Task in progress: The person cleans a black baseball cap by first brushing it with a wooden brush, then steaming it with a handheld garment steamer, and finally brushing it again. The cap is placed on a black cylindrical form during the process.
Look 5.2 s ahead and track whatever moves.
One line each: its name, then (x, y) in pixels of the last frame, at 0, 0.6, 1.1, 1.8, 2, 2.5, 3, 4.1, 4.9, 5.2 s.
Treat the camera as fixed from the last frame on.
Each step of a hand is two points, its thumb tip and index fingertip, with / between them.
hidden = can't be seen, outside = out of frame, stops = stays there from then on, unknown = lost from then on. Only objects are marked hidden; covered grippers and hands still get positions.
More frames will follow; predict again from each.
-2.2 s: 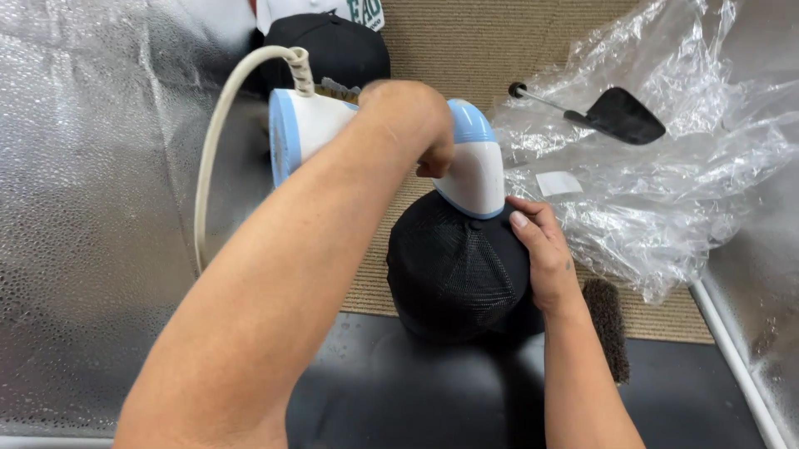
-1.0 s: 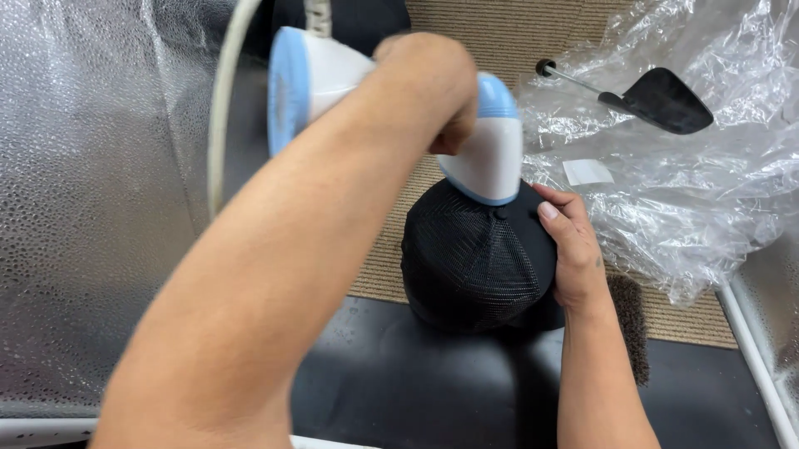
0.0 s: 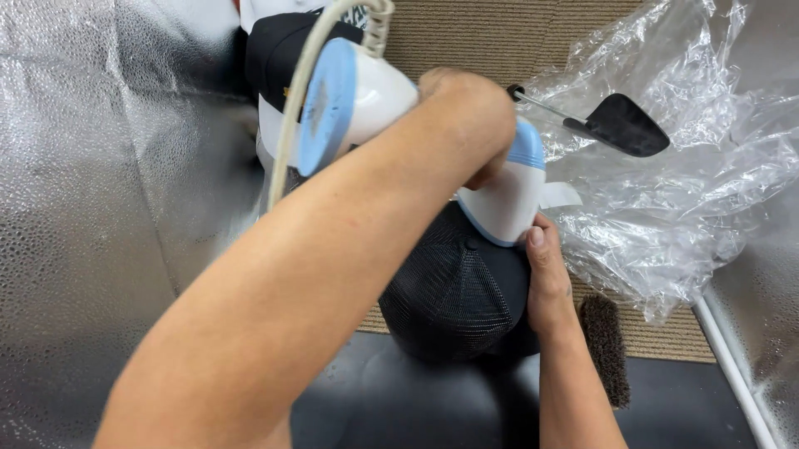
white and blue handheld garment steamer: (422, 135) (443, 129) (299, 163) (396, 131) (368, 134) (279, 274) (321, 320) (314, 426) (370, 434) (278, 361)
black mesh baseball cap: (457, 281) (465, 281) (455, 282) (456, 281) (458, 282) (462, 284) (480, 293) (466, 288) (468, 290) (467, 283)
left hand: (478, 182)/(465, 157) (490, 181)/(494, 155) (347, 196)/(342, 176) (421, 169)/(430, 163) (399, 173)/(401, 158) (329, 265)/(334, 222) (394, 287)/(395, 281) (368, 413)/(354, 369) (403, 434)/(415, 398) (313, 388)/(312, 341)
right hand: (537, 233)/(521, 212) (546, 238)/(525, 205) (519, 232)/(515, 205) (513, 239)/(503, 218) (513, 237)/(504, 216) (496, 237)/(496, 209) (473, 224)/(466, 204) (476, 223)/(468, 210) (476, 225)/(469, 211) (471, 220)/(472, 205)

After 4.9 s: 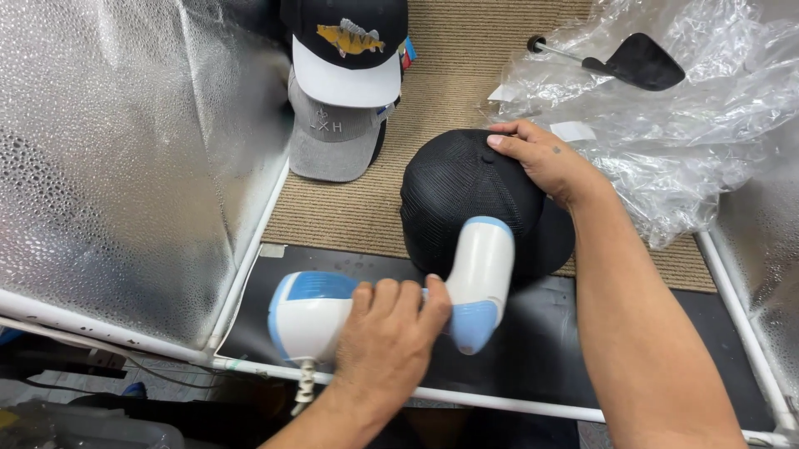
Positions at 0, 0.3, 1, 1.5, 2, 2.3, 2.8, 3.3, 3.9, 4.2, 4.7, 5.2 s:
white and blue handheld garment steamer: (393, 309) (311, 264) (334, 263) (353, 303) (415, 301) (354, 294) (372, 315) (376, 307) (358, 291) (334, 220) (382, 187) (315, 202)
left hand: (421, 312)/(433, 281) (340, 292)/(341, 245) (349, 289)/(359, 247) (392, 315)/(385, 284) (438, 301)/(451, 283) (394, 305)/(368, 288) (396, 274)/(387, 272) (383, 249)/(381, 271) (386, 261)/(355, 245) (382, 230)/(351, 190) (438, 178)/(446, 177) (364, 183)/(365, 167)

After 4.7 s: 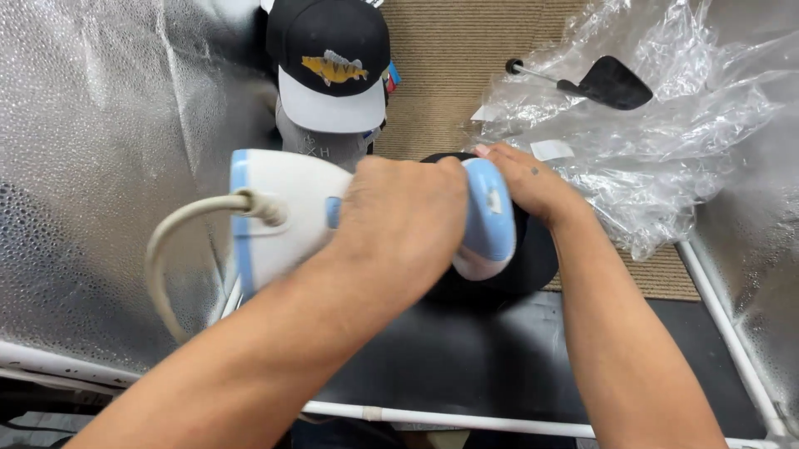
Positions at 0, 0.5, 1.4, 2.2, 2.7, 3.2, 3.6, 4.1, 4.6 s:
white and blue handheld garment steamer: (368, 215) (303, 232) (363, 240) (369, 311) (386, 343) (371, 335) (370, 324) (355, 271) (349, 322)
black mesh baseball cap: (481, 228) (475, 230) (452, 224) (473, 223) stops
left hand: (423, 203)/(430, 202) (351, 212)/(352, 196) (381, 204)/(375, 210) (382, 256)/(376, 264) (394, 290)/(399, 303) (388, 275)/(385, 300) (380, 267)/(380, 291) (376, 219)/(369, 250) (387, 280)/(368, 284)
right hand: (475, 150)/(467, 160) (476, 150)/(469, 163) (508, 203)/(519, 200) (497, 168)/(479, 148) (457, 159)/(452, 156) stops

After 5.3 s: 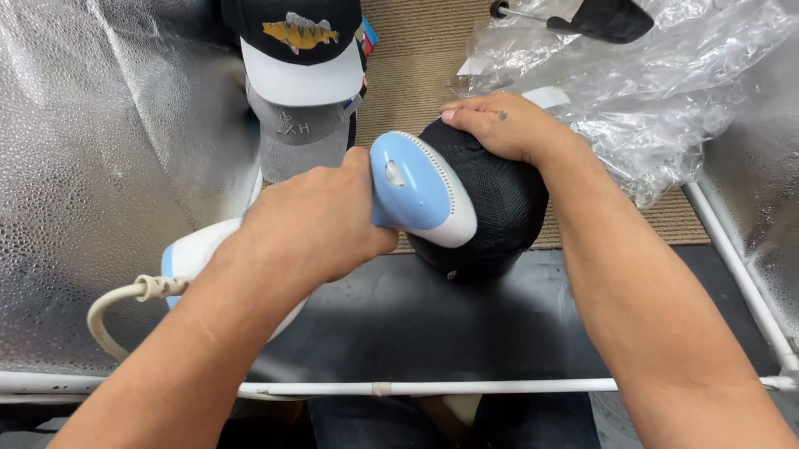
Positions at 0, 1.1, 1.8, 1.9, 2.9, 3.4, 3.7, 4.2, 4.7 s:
white and blue handheld garment steamer: (325, 231) (334, 178) (333, 273) (333, 293) (473, 351) (453, 343) (366, 291) (308, 233) (292, 180)
left hand: (390, 231)/(358, 191) (402, 183)/(377, 140) (378, 250)/(328, 220) (376, 263)/(329, 239) (461, 303)/(471, 315) (436, 293)/(445, 304) (375, 225)/(377, 255) (353, 212)/(340, 190) (363, 198)/(340, 145)

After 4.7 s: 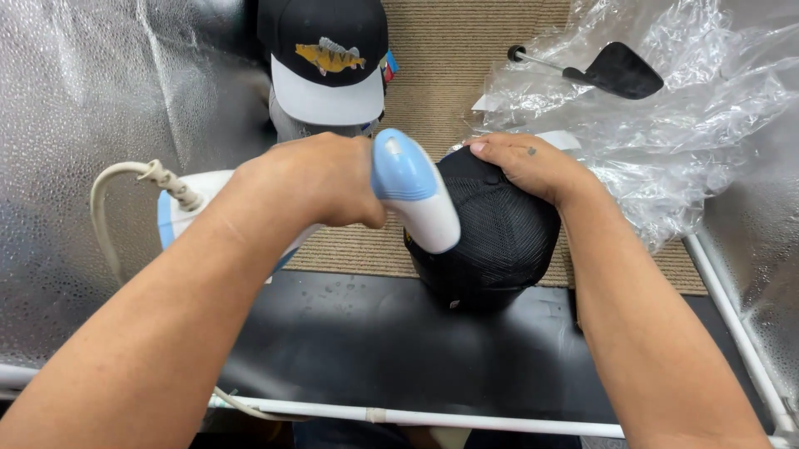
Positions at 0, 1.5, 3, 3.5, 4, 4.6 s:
white and blue handheld garment steamer: (312, 200) (455, 173) (404, 214) (335, 203) (320, 292) (446, 387)
black mesh baseball cap: (483, 221) (494, 266) (482, 236) (478, 221) stops
left hand: (381, 224)/(361, 169) (472, 183)/(469, 175) (463, 215)/(463, 191) (411, 216)/(380, 163) (377, 273)/(346, 239) (449, 336)/(450, 345)
right hand: (472, 147)/(459, 148) (500, 155)/(487, 148) (496, 145)/(486, 143) (475, 152)/(474, 158) (482, 146)/(483, 158) (481, 146)/(479, 173)

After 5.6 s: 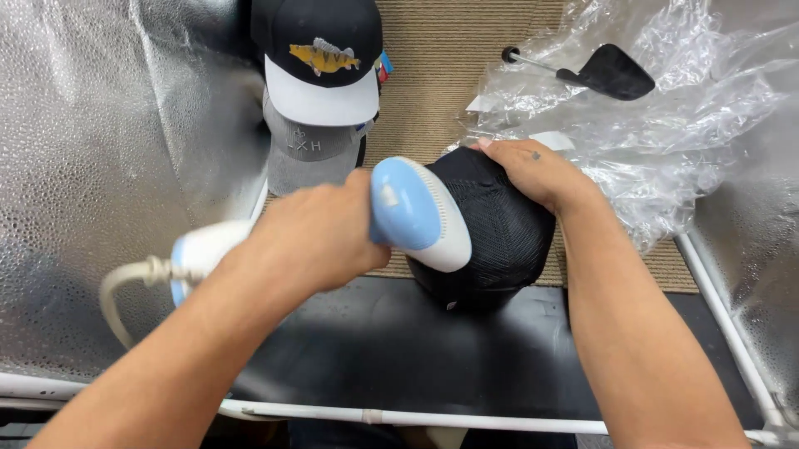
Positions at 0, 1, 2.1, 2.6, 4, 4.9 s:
white and blue handheld garment steamer: (327, 237) (320, 257) (381, 318) (361, 281) (339, 211) (311, 214)
black mesh baseball cap: (481, 222) (480, 225) (461, 224) (460, 236) (478, 246) (476, 242)
left hand: (380, 249)/(355, 194) (387, 259)/(368, 214) (383, 281)/(385, 282) (361, 238)/(370, 258) (412, 218)/(381, 179) (373, 197)/(334, 181)
right hand: (471, 141)/(468, 158) (488, 152)/(477, 150) (517, 164)/(499, 145) (516, 178)/(521, 170) (482, 148)/(472, 146) (483, 151)/(472, 146)

